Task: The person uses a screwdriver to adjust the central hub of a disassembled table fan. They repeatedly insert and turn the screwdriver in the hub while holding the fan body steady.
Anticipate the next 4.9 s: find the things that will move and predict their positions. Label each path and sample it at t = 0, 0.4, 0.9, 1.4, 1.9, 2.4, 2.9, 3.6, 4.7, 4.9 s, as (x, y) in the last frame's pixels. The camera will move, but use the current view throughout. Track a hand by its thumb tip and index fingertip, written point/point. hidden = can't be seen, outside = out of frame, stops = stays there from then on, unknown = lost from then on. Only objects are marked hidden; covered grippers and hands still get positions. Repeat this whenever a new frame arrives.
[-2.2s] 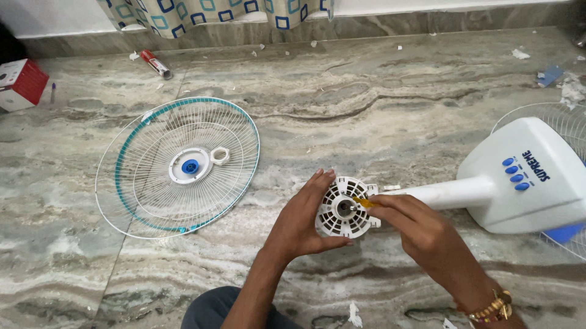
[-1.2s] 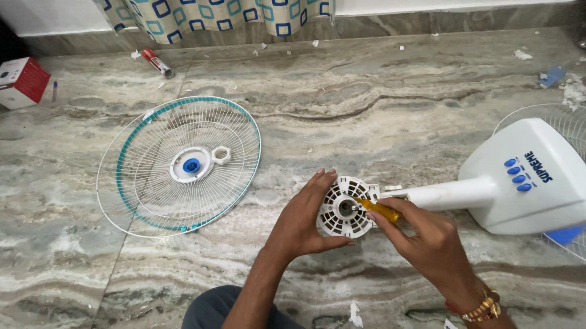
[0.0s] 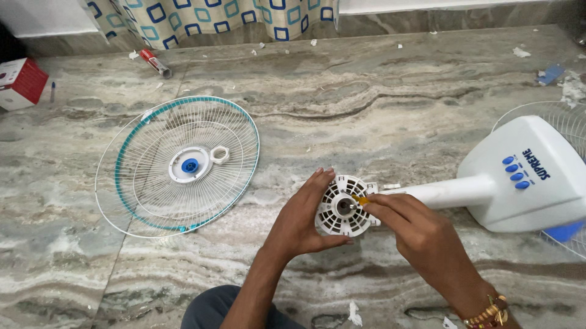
yellow-handled screwdriver: (363, 200) (373, 202) (369, 203) (361, 198) (380, 198) (373, 206) (371, 205) (365, 202) (441, 221) (437, 218)
right hand: (402, 224)/(371, 201) (381, 215)/(380, 197) (378, 215)/(377, 199) (398, 220)/(371, 198) (387, 215)/(386, 192) (374, 218)/(379, 199) (372, 217)/(377, 198) (403, 220)/(373, 204) (457, 212)/(447, 220) (453, 207)/(443, 218)

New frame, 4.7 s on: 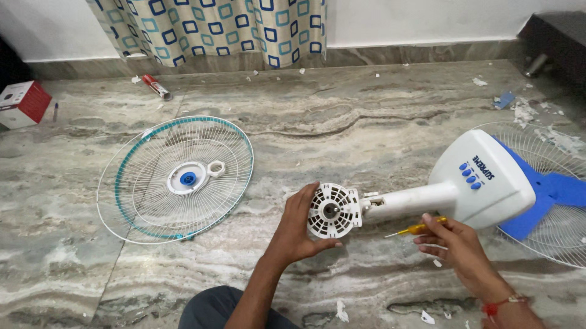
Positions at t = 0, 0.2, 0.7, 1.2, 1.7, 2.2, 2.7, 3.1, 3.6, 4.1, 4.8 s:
yellow-handled screwdriver: (417, 228) (414, 226) (392, 245) (388, 251) (392, 262) stops
small metal screw: hidden hidden hidden hidden hidden hidden hidden hidden hidden (338, 183) (361, 166)
right hand: (430, 219)/(422, 228) (427, 216)/(420, 226) (401, 247)/(402, 242) (396, 259)/(399, 254) (401, 272)/(401, 260) (346, 201)/(348, 197) (328, 199)/(332, 195) (327, 198)/(333, 196) (326, 199)/(334, 197) (339, 182)/(337, 187) (367, 169)/(370, 168)

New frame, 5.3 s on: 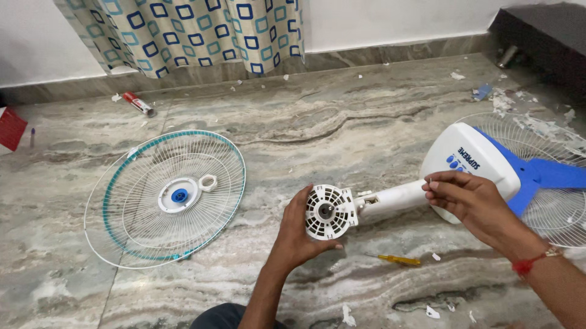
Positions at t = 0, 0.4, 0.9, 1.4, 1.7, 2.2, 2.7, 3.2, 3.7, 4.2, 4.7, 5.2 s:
left hand: (342, 250)/(309, 184) (340, 248)/(309, 185) (342, 249)/(310, 186) (342, 251)/(311, 186) (342, 251)/(310, 187) (343, 250)/(311, 186) (342, 253)/(309, 185) (317, 210)/(310, 192) (312, 206)/(309, 200) (309, 208)/(305, 205) (249, 242)/(245, 238) (242, 237)/(239, 238)
right hand: (439, 184)/(430, 180) (483, 250)/(489, 248) (475, 250)/(483, 251) (474, 249)/(480, 252) (476, 249)/(482, 252) (463, 256)/(470, 254) (384, 237)/(384, 233) (324, 196)/(319, 190) (321, 201)/(315, 197) stops

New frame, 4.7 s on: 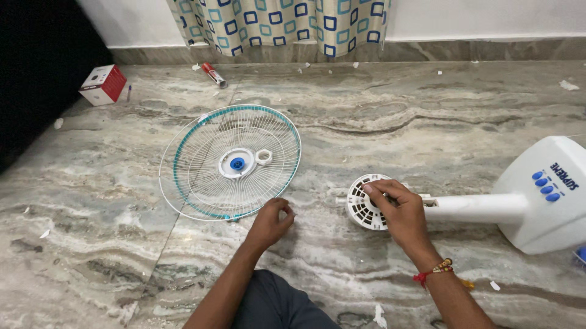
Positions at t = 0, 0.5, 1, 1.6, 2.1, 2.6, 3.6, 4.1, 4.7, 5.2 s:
yellow-handled screwdriver: (467, 284) (467, 284) (467, 284) (467, 284) (467, 284) (467, 284) (467, 284) (467, 284) (467, 284) (453, 273)
white wire fan grille with teal ring: (235, 164) (235, 164) (230, 152) stops
left hand: (292, 216)/(289, 212) (286, 211)/(283, 210) (286, 195)/(282, 194) (274, 201)/(271, 204) (276, 202)/(271, 204) (276, 202)/(271, 204) (319, 179)/(320, 186) (384, 223)/(356, 174) (383, 231)/(355, 178) (385, 237)/(359, 181)
right hand: (368, 190)/(366, 185) (369, 190)/(367, 185) (371, 191)/(369, 187) (371, 189)/(368, 185) (371, 187)/(369, 184) (370, 187)/(368, 185) (406, 173)/(379, 171) (424, 169)/(389, 170) (457, 257)/(454, 247) (450, 282)/(455, 279)

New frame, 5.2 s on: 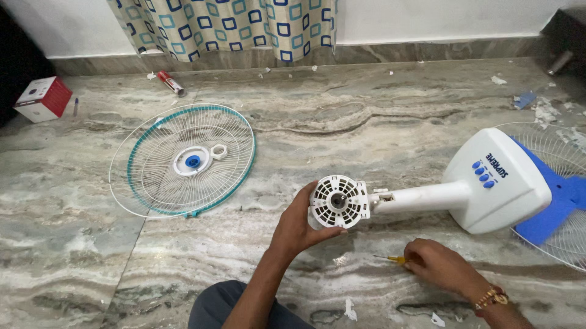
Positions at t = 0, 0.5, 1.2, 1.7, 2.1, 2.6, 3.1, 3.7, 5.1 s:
yellow-handled screwdriver: (399, 260) (388, 200) (311, 200) (309, 202) (305, 198) (287, 191) (301, 196) (294, 200) (286, 202)
left hand: (344, 234)/(315, 181) (347, 232)/(317, 180) (346, 236)/(318, 184) (346, 237)/(320, 179) (346, 247)/(320, 176) (345, 248)/(320, 178) (344, 239)/(321, 179) stops
right hand: (408, 268)/(412, 265) (410, 220)/(407, 209) (349, 215)/(352, 199) (350, 222)/(353, 206) (347, 216)/(351, 206) (334, 203)/(347, 202) (336, 202)/(351, 204) (337, 212)/(344, 206) (333, 206)/(344, 198)

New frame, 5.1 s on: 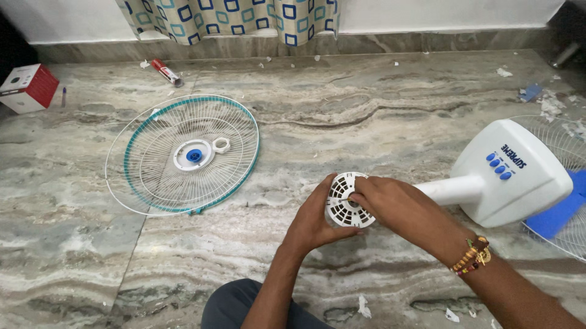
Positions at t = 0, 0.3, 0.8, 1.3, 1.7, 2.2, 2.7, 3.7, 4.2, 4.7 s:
right hand: (351, 201)/(362, 193) (353, 205)/(364, 195) (371, 209)/(363, 198) (363, 208)/(352, 203) (348, 208)/(363, 199) (356, 207)/(367, 199) (354, 204)/(361, 192) (368, 211)/(347, 200) (358, 207)/(363, 199) (359, 210)/(361, 199)

